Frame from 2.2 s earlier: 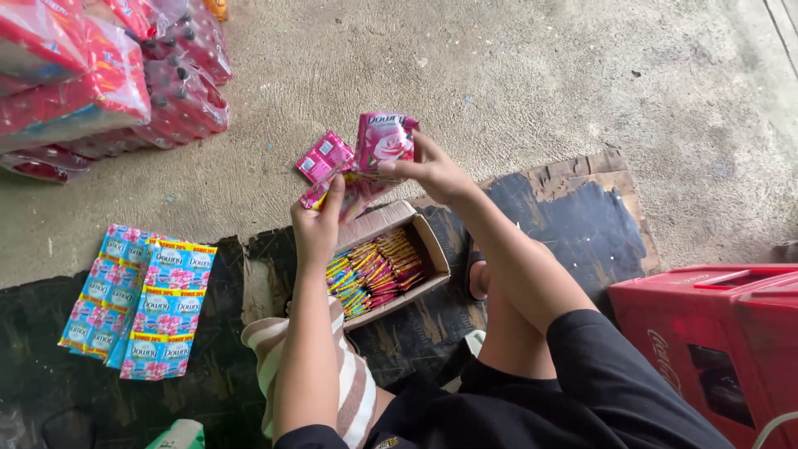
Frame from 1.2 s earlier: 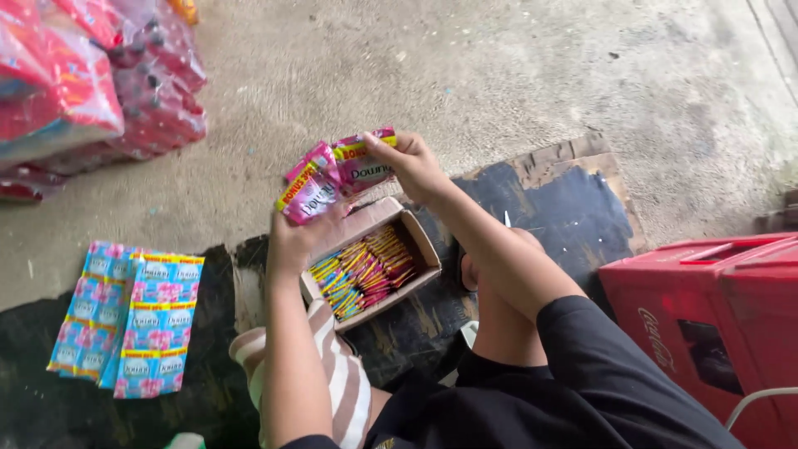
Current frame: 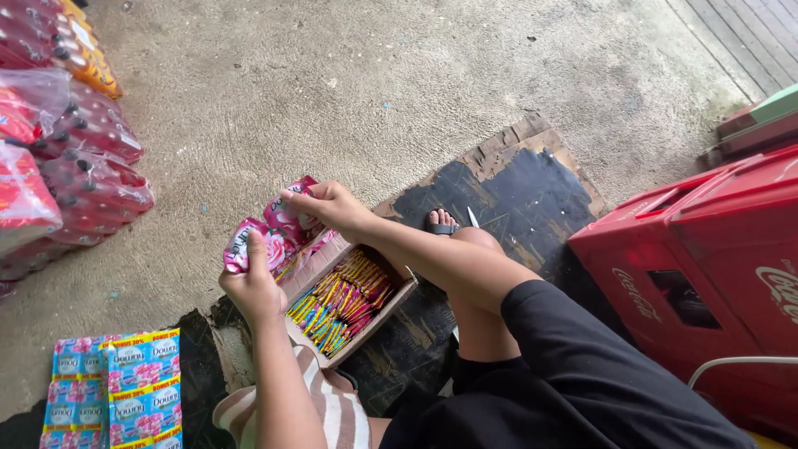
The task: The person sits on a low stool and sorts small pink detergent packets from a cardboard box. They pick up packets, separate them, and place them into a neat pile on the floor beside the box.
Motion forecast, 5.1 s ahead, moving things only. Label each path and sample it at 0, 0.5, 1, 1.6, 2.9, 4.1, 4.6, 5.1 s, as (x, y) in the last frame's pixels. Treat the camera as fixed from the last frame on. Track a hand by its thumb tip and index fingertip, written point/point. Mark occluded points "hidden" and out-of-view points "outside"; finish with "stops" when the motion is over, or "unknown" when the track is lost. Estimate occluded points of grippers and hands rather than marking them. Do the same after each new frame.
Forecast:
pink Downy sachet strip: (274, 233) (268, 240) (290, 226) (273, 236) (298, 208) (277, 221) (261, 229) (268, 227)
left hand: (251, 231)/(255, 234) (211, 244)/(227, 254) (262, 255)/(265, 242) (250, 240)/(267, 263) (311, 253)/(295, 229) (261, 230)/(264, 237) (237, 227)/(250, 244) (286, 260)/(270, 237)
right hand: (292, 193)/(295, 214) (302, 236)/(301, 232) (300, 207)/(296, 209) (282, 211)/(290, 223) (312, 164)/(303, 175) (300, 198)/(299, 194) (290, 191)/(289, 202) (291, 180)/(284, 188)

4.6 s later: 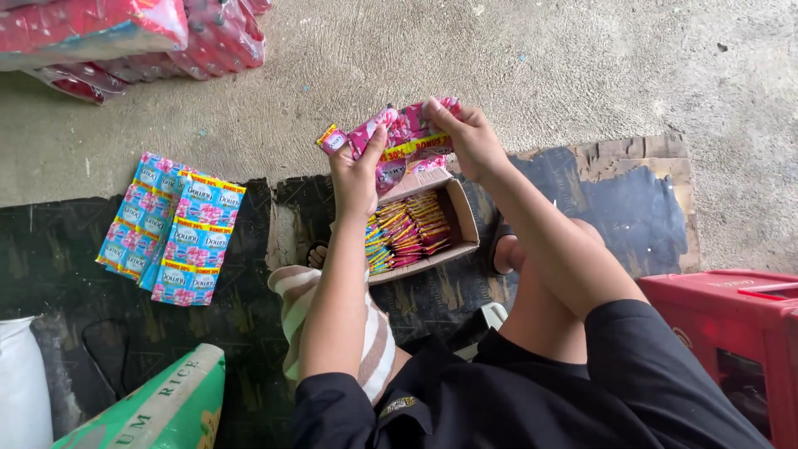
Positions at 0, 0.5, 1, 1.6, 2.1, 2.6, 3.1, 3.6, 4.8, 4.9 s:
pink Downy sachet strip: (399, 135) (408, 135) (397, 145) (409, 140) (430, 128) (403, 146) (412, 146) (414, 136) (415, 133) (407, 132)
left hand: (387, 122)/(391, 146) (411, 176)/(402, 147) (384, 138)/(391, 148) (377, 136)/(379, 131) (418, 158)/(415, 126) (390, 135)/(388, 164) (380, 129)/(389, 148) (408, 135)/(385, 97) (412, 137)/(392, 119) (400, 138)/(381, 121)
right hand: (437, 106)/(427, 118) (455, 95)/(442, 101) (431, 117)/(425, 135) (440, 94)/(430, 110) (463, 95)/(438, 84) (415, 161)/(413, 146) (436, 103)/(423, 127) (434, 117)/(419, 108) (427, 113)/(425, 121) (424, 114)/(423, 116)

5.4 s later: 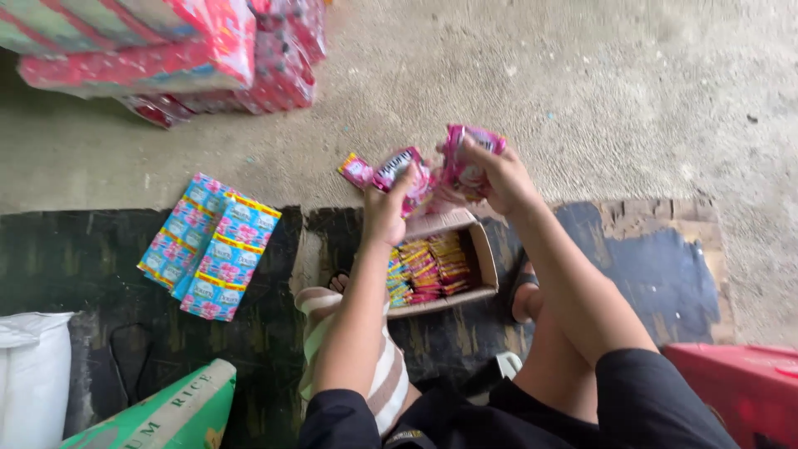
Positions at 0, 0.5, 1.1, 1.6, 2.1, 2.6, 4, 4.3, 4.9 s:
pink Downy sachet strip: (439, 172) (429, 172) (416, 183) (434, 178) (434, 181) (431, 181) (429, 184) (427, 182) (421, 179)
left hand: (420, 162)/(415, 157) (419, 172)/(413, 151) (397, 161)/(398, 144) (421, 186)/(416, 178) (423, 182)/(414, 176) (422, 181)/(410, 176) (423, 175)/(401, 165) (415, 171)/(395, 165) (411, 175)/(393, 167)
right hand: (463, 138)/(464, 137) (449, 182)/(448, 157) (442, 184)/(448, 200) (459, 156)/(453, 174) (454, 159)/(451, 179) (450, 159)/(451, 181) (438, 161)/(456, 196) (448, 155)/(446, 181) (443, 164)/(440, 175)

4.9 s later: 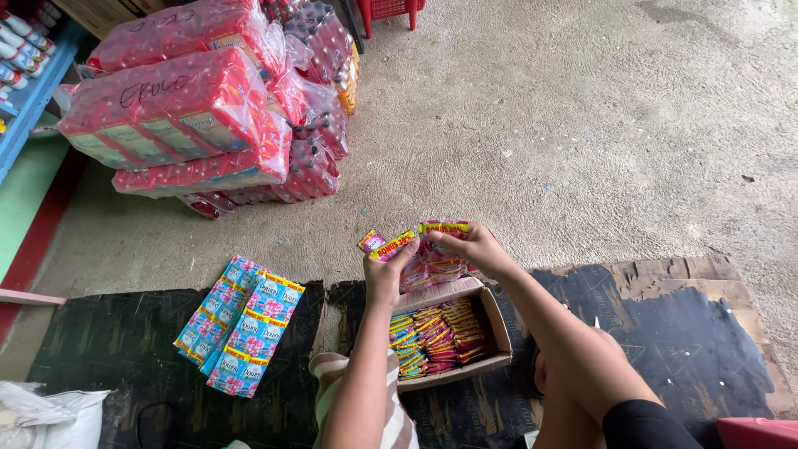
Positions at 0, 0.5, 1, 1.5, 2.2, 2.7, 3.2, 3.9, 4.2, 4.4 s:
pink Downy sachet strip: (423, 253) (419, 258) (420, 259) (420, 259) (435, 253) (439, 253) (447, 249) (439, 252) (430, 260) (429, 258)
left hand: (415, 250)/(401, 246) (407, 252)/(394, 245) (414, 254)/(400, 245) (413, 254)/(402, 245) (434, 302)/(424, 254) (446, 300)/(424, 265) (448, 266)/(444, 250) (422, 250)/(423, 258) (414, 249)/(409, 256) (410, 252)/(407, 266)
right hand: (437, 239)/(436, 248) (435, 266)/(442, 270) (426, 247)/(453, 264) (432, 242)/(444, 263) (453, 228)/(452, 244) (457, 223)/(455, 239) (465, 219)/(457, 221) (442, 230)/(452, 225) (438, 239)/(435, 246) (445, 234)/(441, 248)

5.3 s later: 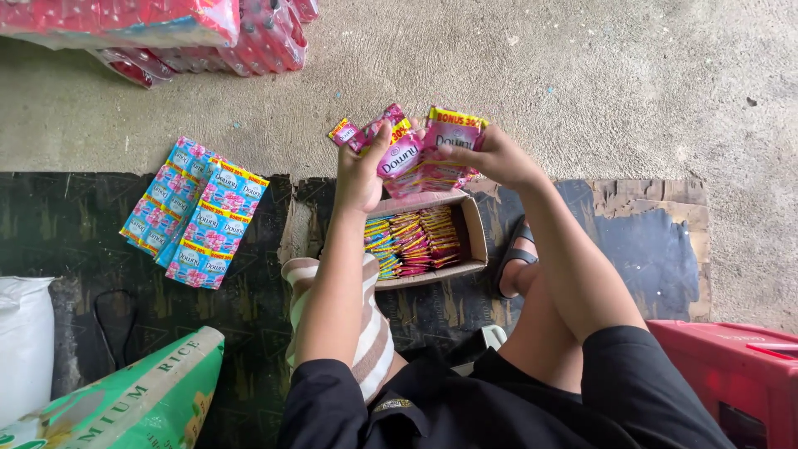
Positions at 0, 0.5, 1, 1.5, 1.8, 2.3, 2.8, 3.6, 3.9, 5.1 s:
pink Downy sachet strip: (426, 152) (444, 161) (429, 150) (435, 140) (432, 136) (437, 150) (438, 157) (423, 144) (451, 140) (437, 163)
left hand: (387, 133)/(390, 138) (432, 163)/(429, 158) (423, 142)/(420, 139) (400, 132)/(401, 122) (394, 125)/(401, 121) (416, 154)/(419, 134) (415, 139)/(418, 160) (407, 145)/(405, 108) (466, 187)/(453, 136) (416, 147)/(415, 158)
right hand: (449, 154)/(445, 154) (457, 129)/(455, 143) (457, 119)/(447, 137) (482, 100)/(473, 111) (451, 133)/(447, 122) (457, 122)/(451, 142) (458, 113)/(453, 135) (440, 168)/(437, 137) (456, 144)/(459, 121) (454, 124)/(450, 145)

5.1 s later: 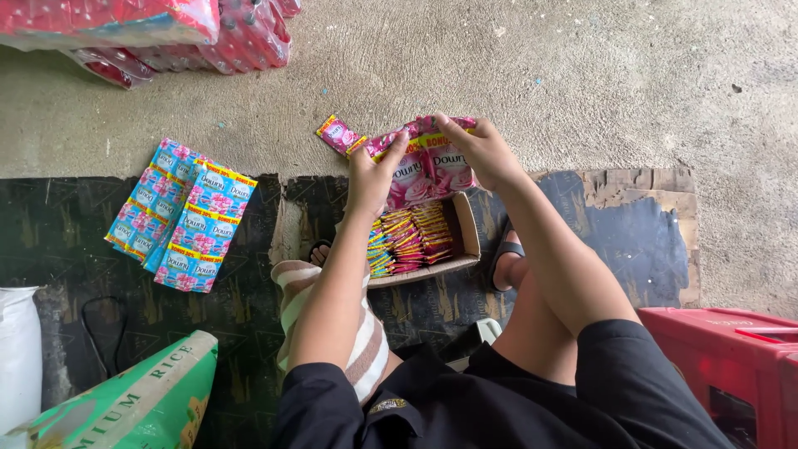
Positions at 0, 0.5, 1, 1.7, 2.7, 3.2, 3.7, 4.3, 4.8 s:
pink Downy sachet strip: (424, 160) (426, 151) (426, 135) (471, 116) (451, 142) (450, 218) (452, 212) (442, 199) (440, 203)
pink Downy sachet strip: hidden hidden hidden (346, 148) (347, 164) stops
left hand: (402, 144)/(401, 154) (380, 124)/(386, 139) (418, 150)/(399, 126) (342, 128)/(326, 124) (364, 124)/(363, 117) (443, 193)/(446, 178) (435, 204)/(434, 199) (426, 189)/(430, 191) (422, 190)/(429, 186)
right hand: (441, 119)/(437, 141) (463, 98)/(451, 114) (448, 121)/(445, 115) (484, 101)/(487, 89) (455, 113)/(452, 125) (432, 218)/(440, 218) (456, 207)/(461, 206) (449, 179)/(444, 184) (445, 183)/(441, 186)

